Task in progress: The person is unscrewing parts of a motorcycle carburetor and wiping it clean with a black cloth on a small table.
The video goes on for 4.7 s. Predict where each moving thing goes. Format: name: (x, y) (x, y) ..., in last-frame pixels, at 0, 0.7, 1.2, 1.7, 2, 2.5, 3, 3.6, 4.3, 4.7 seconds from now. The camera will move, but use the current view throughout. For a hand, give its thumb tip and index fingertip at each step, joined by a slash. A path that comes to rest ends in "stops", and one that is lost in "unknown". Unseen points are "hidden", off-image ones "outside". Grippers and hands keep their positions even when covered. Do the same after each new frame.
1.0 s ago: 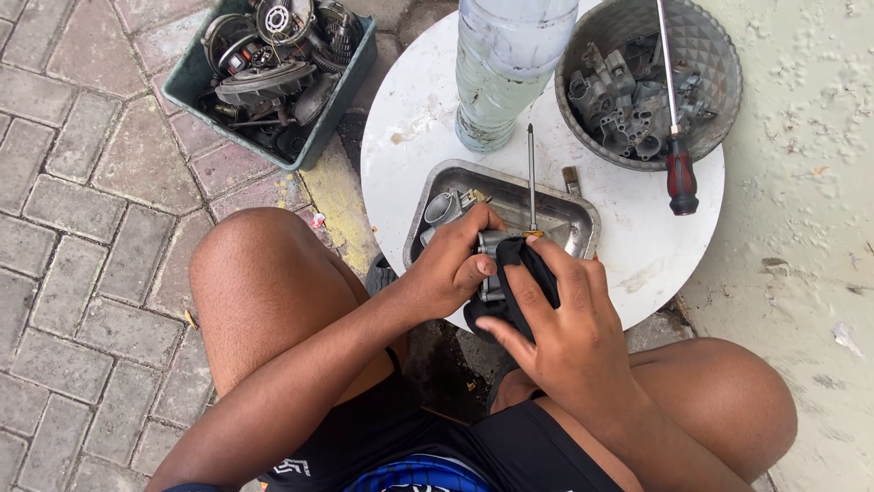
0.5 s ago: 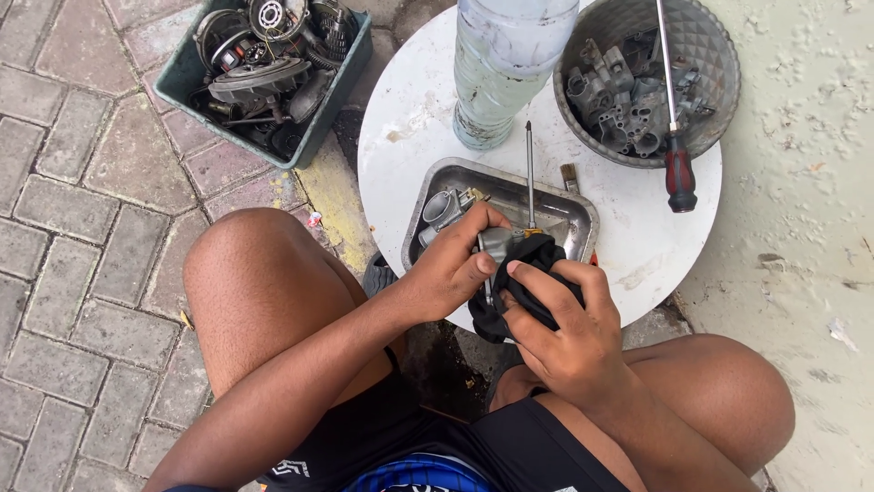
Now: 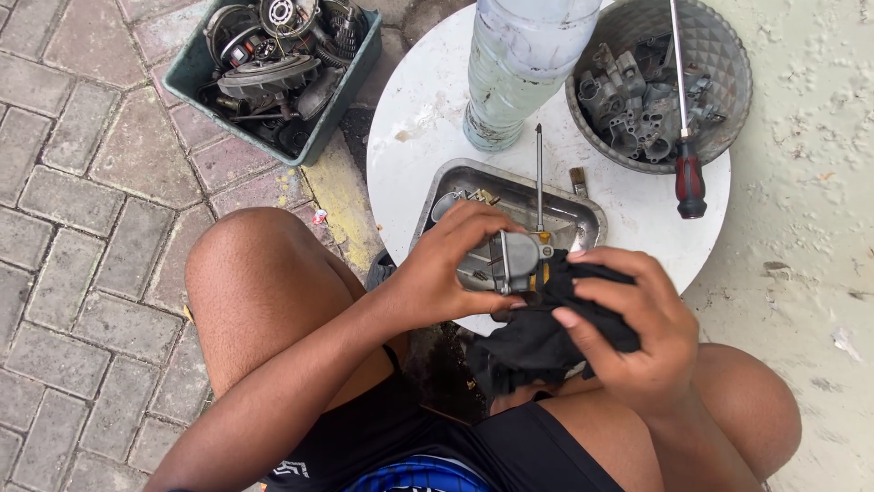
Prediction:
gray metal carburetor float bowl: (512, 262) (510, 266) (509, 256) (522, 293) (520, 293) (581, 266) (546, 274) (546, 287) (529, 286) (552, 276)
black cloth: (553, 325) (528, 305) (539, 293) (567, 294) (555, 313) (580, 308) (545, 276) stops
left hand: (523, 305)/(519, 234) (520, 287)/(521, 233) (510, 271)/(516, 221) (512, 293)/(546, 277) (527, 299)/(563, 300) (524, 338)/(540, 300) (481, 254)/(515, 250) (501, 280)/(508, 239) (517, 269)/(515, 254) (499, 257)/(524, 229)
right hand: (559, 306)/(573, 285) (523, 305)/(531, 288) (507, 313)/(522, 291) (521, 339)/(562, 242) (508, 338)/(532, 258) (561, 306)/(604, 231) (533, 311)/(573, 238) (541, 303)/(571, 257) (522, 302)/(552, 260) (536, 290)/(595, 251)

